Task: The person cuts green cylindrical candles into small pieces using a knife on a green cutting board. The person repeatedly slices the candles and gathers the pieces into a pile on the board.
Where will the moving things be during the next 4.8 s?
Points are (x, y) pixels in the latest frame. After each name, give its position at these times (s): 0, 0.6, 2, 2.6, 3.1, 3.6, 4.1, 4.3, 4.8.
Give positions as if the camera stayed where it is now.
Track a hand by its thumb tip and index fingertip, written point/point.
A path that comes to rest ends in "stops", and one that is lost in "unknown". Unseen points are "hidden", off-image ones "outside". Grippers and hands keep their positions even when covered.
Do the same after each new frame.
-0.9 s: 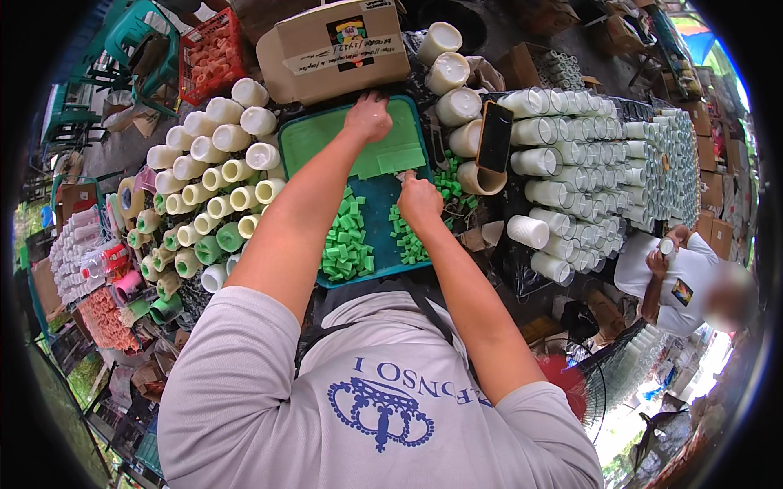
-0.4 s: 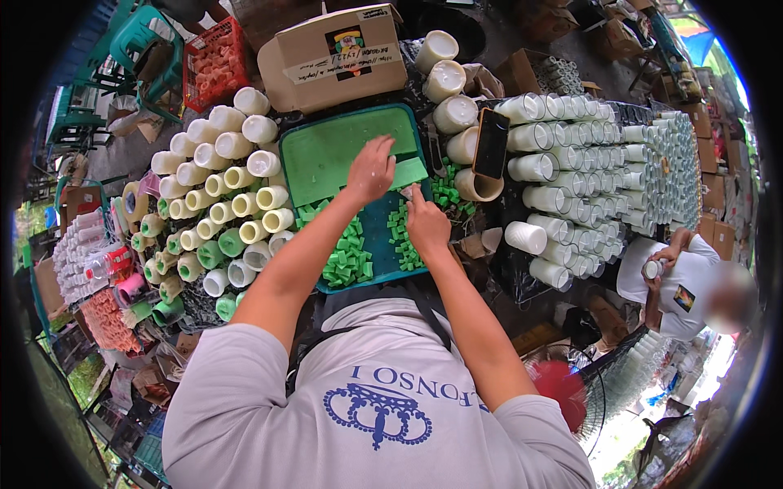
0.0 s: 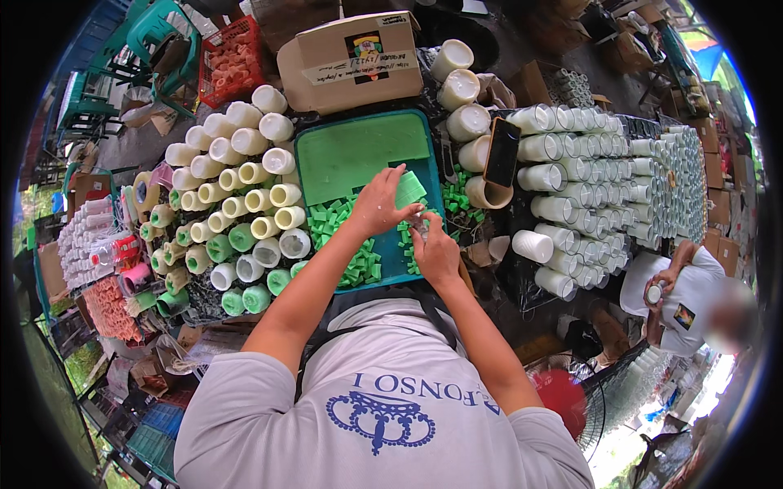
metal scraper knife: (420, 222) (392, 199) (414, 136) (414, 136) (414, 136) (414, 136) (414, 136) (414, 136) hidden
flat green wax section: (409, 188) (389, 166) (357, 176) (357, 176) (357, 176) (357, 176) (357, 176) (357, 176) hidden
small green wax strip: hidden hidden (383, 176) (397, 183) (392, 196) (373, 203) (365, 218) (379, 230) hidden
left hand: (419, 205)/(403, 165) (396, 175)/(382, 150) (358, 211)/(356, 196) (374, 186)/(378, 189) (388, 196)/(392, 192) (366, 207)/(370, 201) (348, 216)/(357, 215) (323, 223)/(337, 228) (327, 206)/(332, 221)
right hand: (413, 231)/(424, 214) (394, 214)/(405, 200) (395, 179)/(377, 154) (401, 195)/(402, 174) (395, 201)/(396, 194) (376, 209)/(377, 205) (371, 217)/(369, 214) (376, 217)/(375, 223) (343, 243)/(344, 233)

